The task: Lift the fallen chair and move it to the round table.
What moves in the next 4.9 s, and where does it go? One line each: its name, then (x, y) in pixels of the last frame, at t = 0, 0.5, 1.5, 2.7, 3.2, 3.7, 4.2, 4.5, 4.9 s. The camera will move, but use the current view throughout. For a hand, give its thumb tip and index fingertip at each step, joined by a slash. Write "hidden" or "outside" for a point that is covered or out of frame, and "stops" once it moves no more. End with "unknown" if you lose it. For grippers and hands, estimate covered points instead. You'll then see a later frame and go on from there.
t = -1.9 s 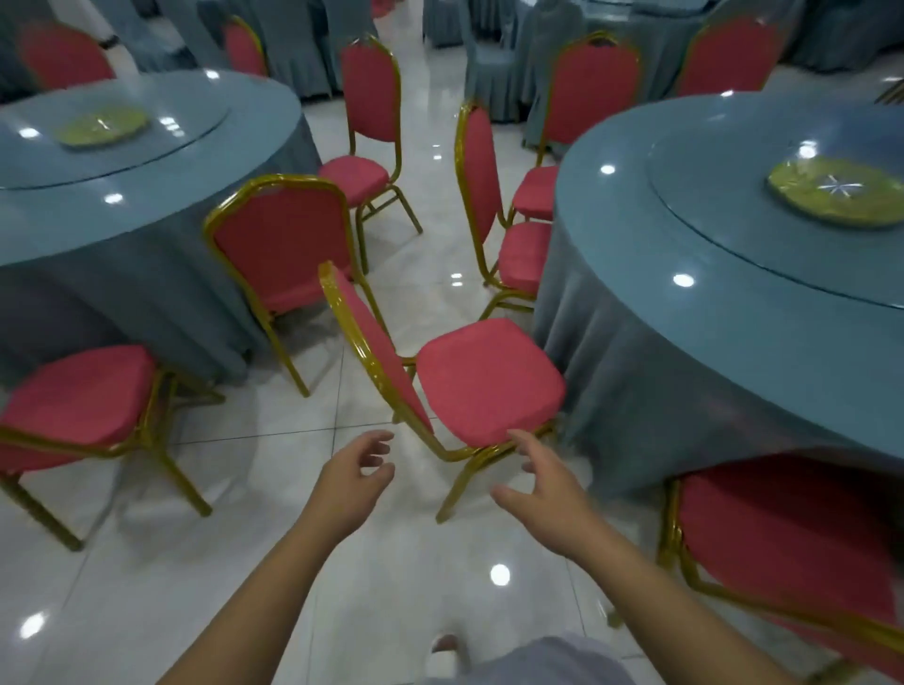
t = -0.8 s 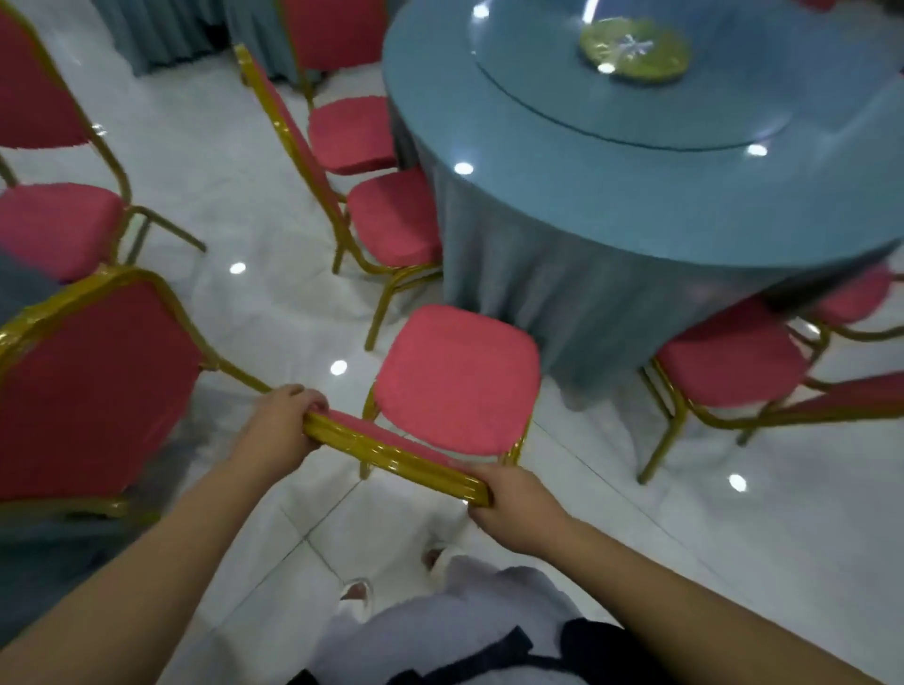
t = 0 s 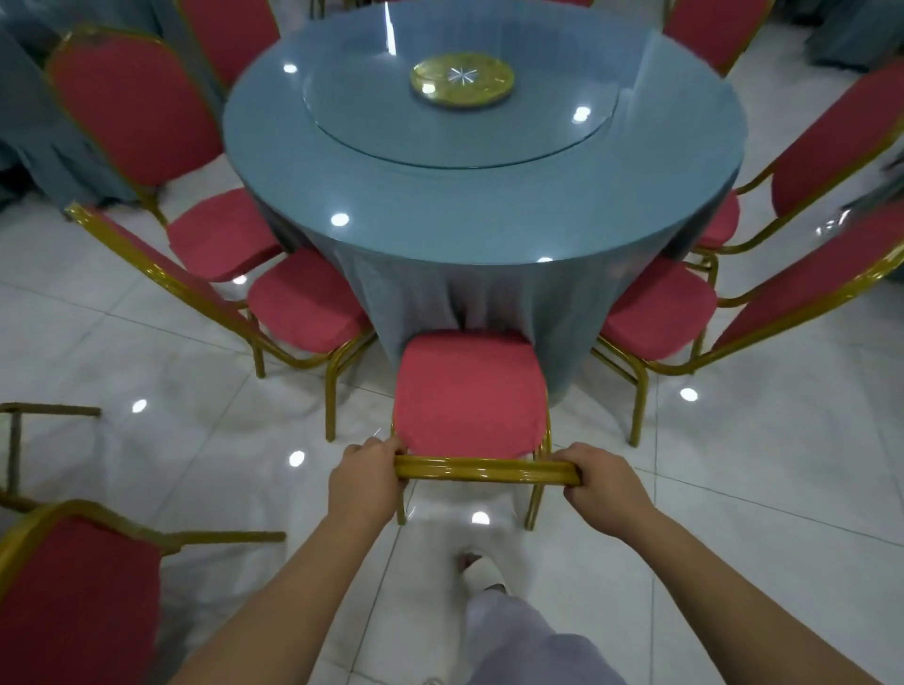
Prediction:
red chair with gold frame: (470, 424) (516, 370) (413, 342) stops
red chair with gold frame: (261, 299) (261, 299) (261, 299) (250, 290) (259, 287) (263, 315) (260, 326) (259, 320) (234, 337)
left hand: (407, 465)/(406, 453) (471, 388)/(472, 381) (214, 377)/(211, 352) (92, 224)/(88, 190) (96, 218)/(107, 212) (80, 250)/(108, 257) (75, 259)/(104, 265) (72, 252)/(100, 258) (40, 267)/(61, 268)
right hand: (574, 486)/(541, 471) (632, 405)/(603, 394) (303, 333)/(294, 320) (126, 255)/(137, 223) (132, 253)/(142, 228) (135, 300)/(127, 280) (121, 303)/(131, 284) (115, 303)/(124, 291) (61, 336)/(79, 314)

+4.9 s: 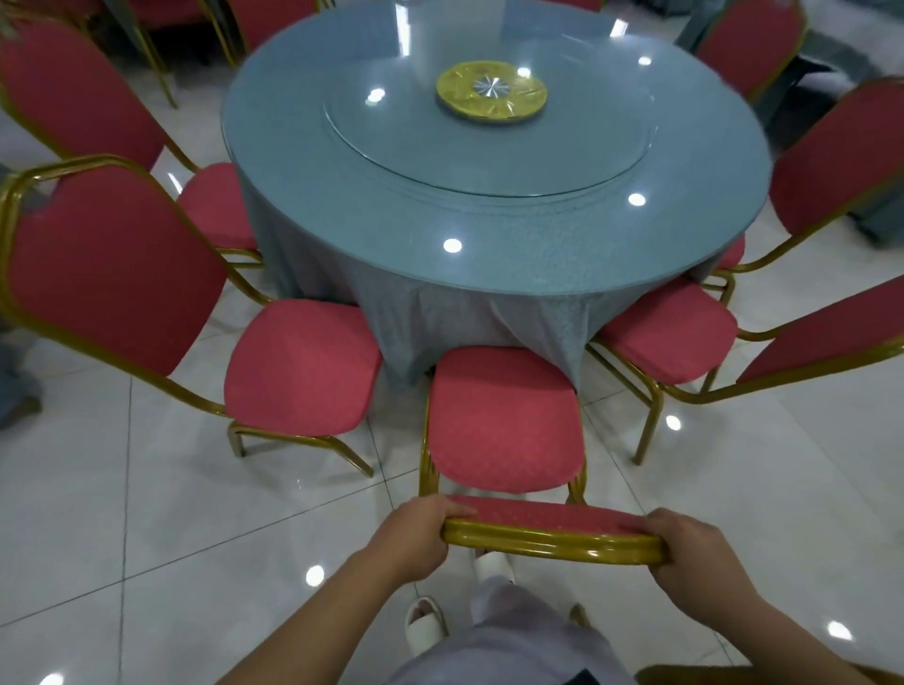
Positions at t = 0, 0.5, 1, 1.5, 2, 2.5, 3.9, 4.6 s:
red chair with gold frame: (516, 459) (514, 509) (522, 437) (525, 431) (483, 417) stops
red chair with gold frame: (212, 328) (212, 328) (212, 328) (212, 328) (212, 328) (212, 328) (156, 393) (254, 370)
left hand: (442, 529)/(486, 505) (415, 605)/(464, 572) (455, 488)/(495, 478) (464, 514)/(473, 454) (225, 531)/(216, 486) outside outside (9, 333)/(34, 332)
right hand: (658, 559)/(614, 527) (660, 661)/(612, 601) (655, 506)/(628, 490) (629, 507)/(629, 436) (316, 491)/(314, 449) (81, 337)/(111, 306) outside (129, 423)/(155, 397)

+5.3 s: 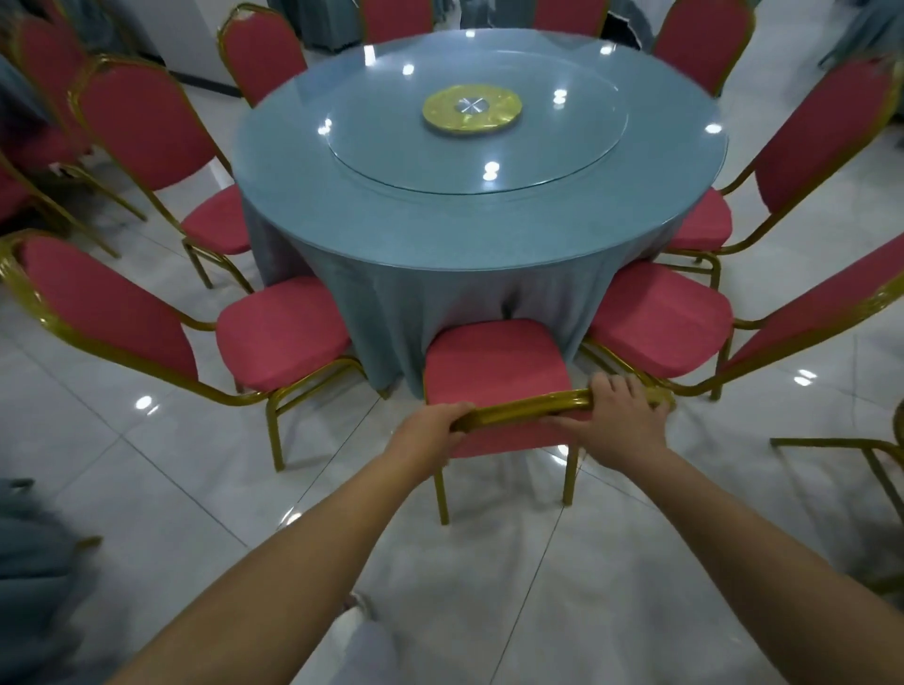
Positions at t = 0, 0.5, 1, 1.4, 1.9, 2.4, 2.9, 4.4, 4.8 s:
red chair with gold frame: (508, 395) (328, 285) stops
red chair with gold frame: (219, 336) (219, 336) (219, 336) (219, 336) (211, 319) (195, 384) (258, 359) (208, 262) (208, 262)
left hand: (458, 432)/(477, 414) (168, 443)/(174, 420) outside outside (30, 271)/(63, 244) outside/(14, 336) (77, 321)/(110, 321) (18, 198)/(33, 187) outside/(6, 142)
right hand: (541, 413)/(587, 399) (227, 416)/(246, 402) (58, 342)/(76, 334) outside/(30, 263) (29, 299)/(35, 279) outside/(2, 374) (125, 364)/(138, 336) (16, 164)/(28, 159) (27, 125)/(49, 121)

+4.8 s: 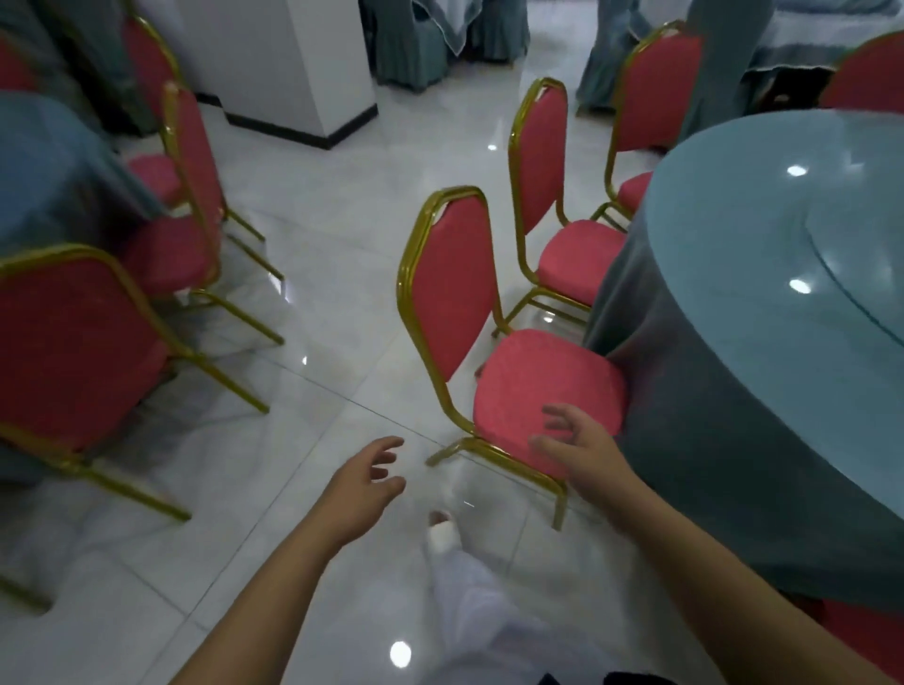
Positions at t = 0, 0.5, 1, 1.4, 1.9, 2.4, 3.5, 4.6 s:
red chair with gold frame: (501, 353) (504, 343) (523, 381) (545, 457) (594, 448) (581, 419) (573, 427) (572, 417)
red chair with gold frame: (562, 212) (562, 212) (562, 212) (562, 212) (562, 212) (562, 212) (543, 168) (522, 137)
left hand: (400, 475)/(403, 438) (341, 326)/(349, 304) (392, 279)/(416, 240) (439, 357)/(453, 364) (510, 342)/(511, 350) (517, 255)/(527, 261) (525, 141)/(514, 145) (471, 288)/(524, 297)
right hand: (526, 441)/(536, 407) (388, 256)/(436, 247) (423, 344)/(436, 311) (495, 523)/(495, 462) (581, 493)/(575, 448) (512, 352)/(536, 332) (496, 300)/(504, 302) (497, 316)/(524, 320)

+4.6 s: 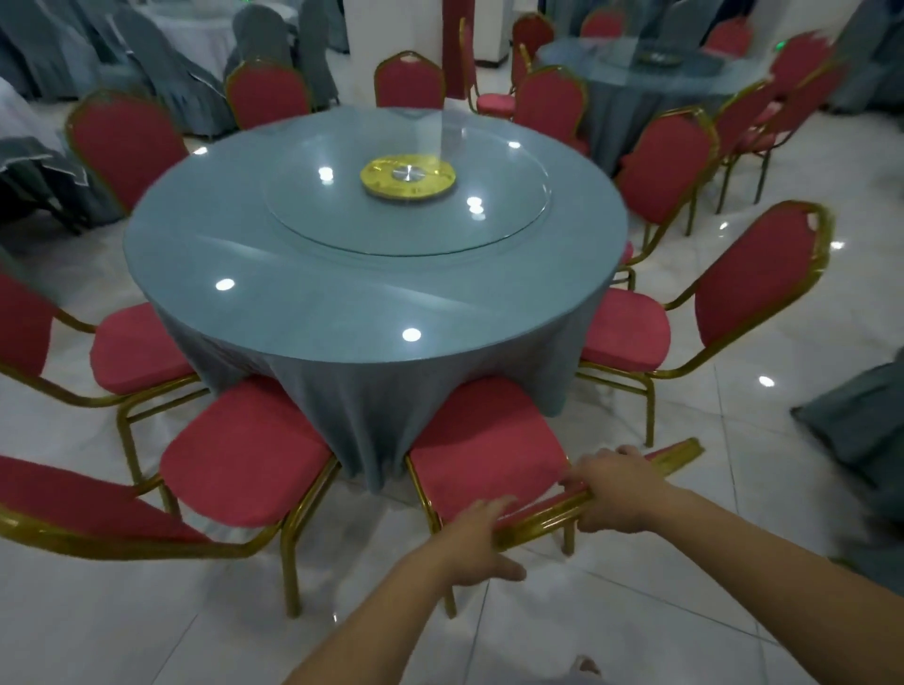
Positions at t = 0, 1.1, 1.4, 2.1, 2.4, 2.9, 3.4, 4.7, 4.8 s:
red chair with gold frame: (516, 473) (453, 424) (453, 424) hidden hidden hidden hidden hidden hidden
left hand: (527, 571)/(515, 492) (796, 402)/(796, 390) (870, 330)/(886, 325) (888, 222)/(883, 210) (839, 199)/(828, 187) (784, 137)/(772, 132) (763, 98)/(753, 85) (729, 108)/(731, 103) (729, 111)/(732, 104)
right hand: (578, 524)/(559, 492) (873, 401)/(867, 390) outside outside (887, 189)/(885, 185) (818, 121)/(815, 118) (808, 107)/(808, 103) (781, 120)/(776, 118) (781, 123)/(776, 120)

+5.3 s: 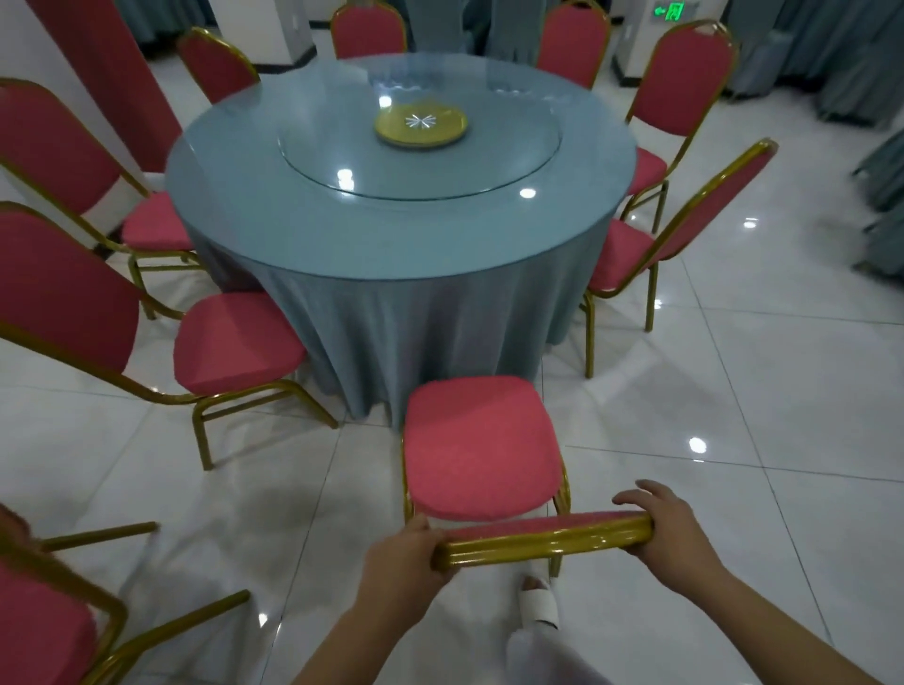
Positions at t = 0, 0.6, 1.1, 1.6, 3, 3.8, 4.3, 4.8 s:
red chair with gold frame: (497, 477) (462, 367) (465, 363) (481, 378) (552, 362) stops
red chair with gold frame: (657, 237) (657, 237) (657, 237) (657, 237) (660, 221) (705, 261) (777, 322) (757, 324)
left hand: (460, 560)/(461, 537) (417, 383)/(414, 378) (417, 381)/(420, 376) (485, 405)/(456, 372) (728, 185)/(726, 186) (830, 255)/(819, 240) outside outside
right hand: (617, 551)/(613, 510) (546, 356)/(541, 358) (559, 348)/(554, 354) (573, 387)/(558, 359) (821, 176)/(827, 154) (877, 204)/(862, 215) outside outside

